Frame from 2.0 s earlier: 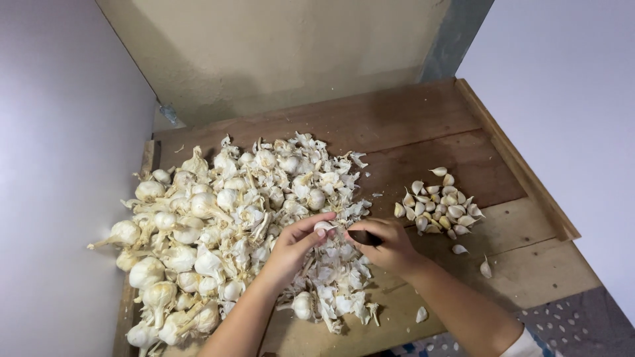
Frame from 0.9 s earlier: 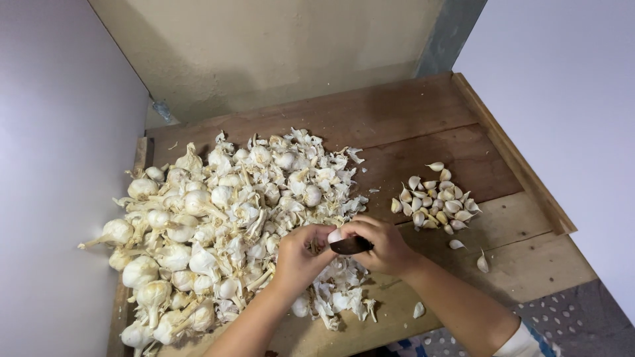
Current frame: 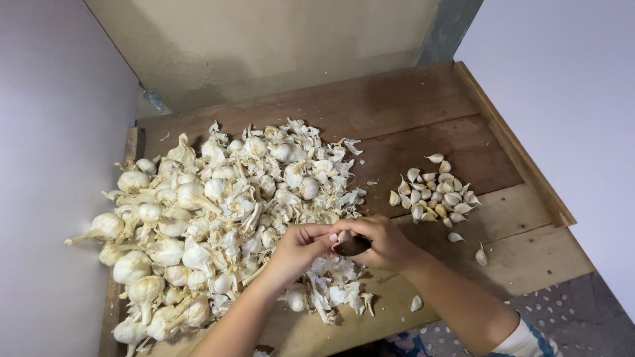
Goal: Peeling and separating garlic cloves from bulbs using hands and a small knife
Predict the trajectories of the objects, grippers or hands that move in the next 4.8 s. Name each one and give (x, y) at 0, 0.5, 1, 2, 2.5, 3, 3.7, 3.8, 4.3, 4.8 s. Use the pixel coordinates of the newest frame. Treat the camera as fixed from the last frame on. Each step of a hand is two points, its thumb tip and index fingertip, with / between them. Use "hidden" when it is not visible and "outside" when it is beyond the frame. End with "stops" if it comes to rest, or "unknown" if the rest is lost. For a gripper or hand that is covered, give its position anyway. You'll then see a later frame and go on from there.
small dark-handled knife: (352, 246) (430, 178) (381, 189) (385, 189) (375, 191) (370, 189) (341, 225) (334, 226) (336, 216) (326, 224)
pale pink garlic clove: (343, 237) (416, 175) hidden hidden hidden hidden hidden hidden hidden hidden
round white garlic bulb: (297, 297) (309, 282) (321, 248) hidden hidden (333, 242) stops
left hand: (331, 241)/(338, 230) (306, 299)/(300, 288) (321, 286)/(325, 230) (404, 301)/(403, 304) (307, 242)/(301, 227) (274, 213)/(273, 212) (330, 238)/(316, 230) (329, 235)/(322, 221) (318, 223)/(323, 213) (321, 227)/(319, 237)
right hand: (333, 248)/(329, 232) (413, 169)/(427, 170) (374, 202)/(388, 158) (380, 197)/(373, 157) (369, 205)/(355, 171) (368, 208)/(353, 176) (339, 247)/(333, 212) (341, 240)/(327, 208) (348, 223)/(330, 223) (343, 235)/(325, 211)

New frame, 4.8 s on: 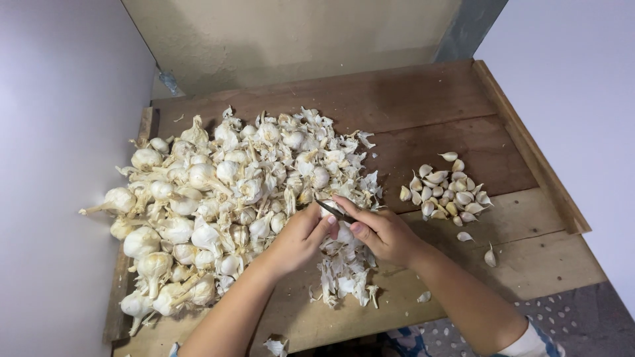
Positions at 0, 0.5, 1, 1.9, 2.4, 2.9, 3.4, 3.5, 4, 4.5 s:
small dark-handled knife: (338, 213) (338, 216) (353, 211) (368, 206) (370, 205) (341, 216) (352, 203) (349, 214) (340, 221) (337, 213)
small white garlic bulb: (329, 210) (331, 214) (332, 212) (347, 225) (336, 222) (326, 210) (324, 203) (324, 206) (332, 225) (327, 224)
left hand: (332, 216)/(330, 226) (340, 218)/(343, 217) (332, 215)/(343, 217) (352, 234)/(357, 228) (335, 234)/(343, 229) (328, 225)/(330, 234) (327, 217)/(327, 229) (331, 218)/(329, 231) (342, 230)/(337, 239) (327, 222)/(332, 236)
right hand: (355, 225)/(338, 200) (350, 228)/(337, 201) (357, 215)/(345, 235) (360, 222)/(343, 216) (355, 221)/(345, 212) (352, 224)/(336, 200) (367, 213)/(343, 205) (365, 222)/(344, 200) (351, 232)/(341, 204) (352, 225)/(338, 213)

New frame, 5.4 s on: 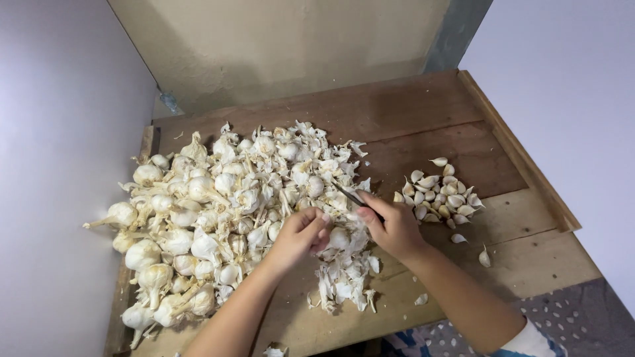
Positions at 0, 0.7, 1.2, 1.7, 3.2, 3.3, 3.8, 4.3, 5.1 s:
small dark-handled knife: (355, 199) (340, 221) (333, 220) (335, 219) (340, 215) (347, 207) (355, 212) (358, 217) (368, 220)
small white garlic bulb: (322, 217) (322, 222) (323, 222) (329, 222) (324, 215) (322, 215) (318, 211) (343, 226) (343, 221)
left hand: (323, 219)/(325, 231) (327, 228)/(324, 238) (332, 229)/(327, 241) (341, 231)/(331, 233) (334, 227)/(332, 206) (331, 230)/(328, 205) (327, 226)/(321, 201) (348, 238)/(344, 222) (344, 236)/(337, 223)
right hand: (362, 212)/(355, 195) (347, 228)/(331, 202) (346, 226)/(328, 206) (339, 228)/(335, 206) (349, 224)/(335, 212) (358, 213)/(343, 217) (352, 220)/(348, 197) (343, 235)/(349, 228) (346, 227)/(351, 218)

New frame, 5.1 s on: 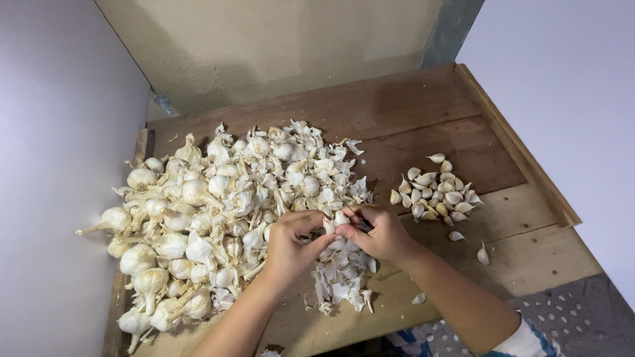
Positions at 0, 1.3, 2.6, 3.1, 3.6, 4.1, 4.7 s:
small dark-handled knife: (361, 220) (363, 209) (361, 221) (412, 172) (380, 191) (349, 214) (363, 222)
cream garlic clove: (341, 218) (333, 223) (339, 223) (417, 188) hidden hidden hidden
white garlic clove: (328, 226) (315, 228) hidden hidden hidden (322, 215) (337, 222)
left hand: (337, 237)/(330, 224) (338, 234)/(334, 218) (334, 233)/(329, 234) (345, 239)/(335, 241) (341, 244)/(333, 223) (322, 233)/(324, 209) (331, 228)/(336, 216)
right hand: (339, 227)/(344, 218) (341, 224)/(339, 214) (337, 232)/(334, 214) (422, 192)/(425, 198) (380, 209)/(377, 204) (341, 234)/(335, 213) (344, 228)/(345, 230)

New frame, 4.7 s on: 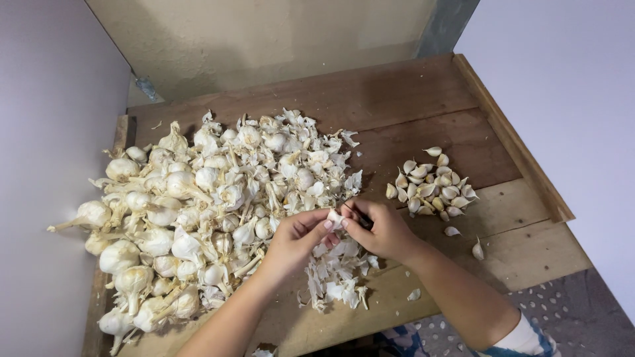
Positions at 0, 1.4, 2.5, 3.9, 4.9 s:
small dark-handled knife: (361, 217) (361, 219) (356, 219) (361, 203) (386, 180)
white garlic clove: (334, 217) (331, 219) (331, 217) (338, 223) (365, 210)
left hand: (328, 224)/(333, 211) (336, 226)/(333, 212) (329, 217)/(337, 211) (332, 229)/(330, 221) (344, 251)/(338, 224)
right hand: (342, 224)/(342, 226) (347, 229)/(345, 229) (337, 227)/(337, 219) (333, 227)/(332, 206) (353, 233)/(356, 226)

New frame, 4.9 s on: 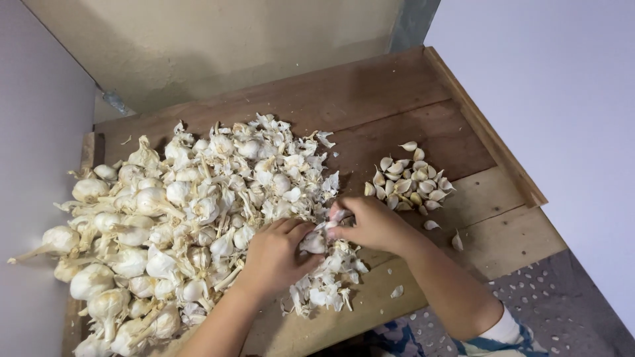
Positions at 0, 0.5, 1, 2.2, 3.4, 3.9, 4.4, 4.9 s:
small dark-handled knife: (360, 180) (371, 169) (337, 210) (303, 227) (300, 243) (299, 240) (298, 225) (299, 231)
round white garlic bulb: (314, 241) (300, 231) (282, 214) (293, 221) (295, 231) (294, 231) (293, 226) (289, 226)
white garlic clove: (337, 214) (368, 190) (364, 203) stops
left hand: (323, 255)/(315, 229) (308, 248)/(304, 219) (277, 214)/(289, 202) (310, 242)/(300, 226) (305, 241)/(306, 218) (305, 247)/(298, 220) (311, 238)/(289, 214) (303, 239)/(292, 213)
right hand: (330, 236)/(334, 228) (377, 183)/(384, 190) (338, 236)/(327, 225) (319, 226)/(304, 213) (317, 247)/(290, 215) (316, 248)/(292, 218) (314, 236)/(297, 211) (305, 243)/(289, 211)

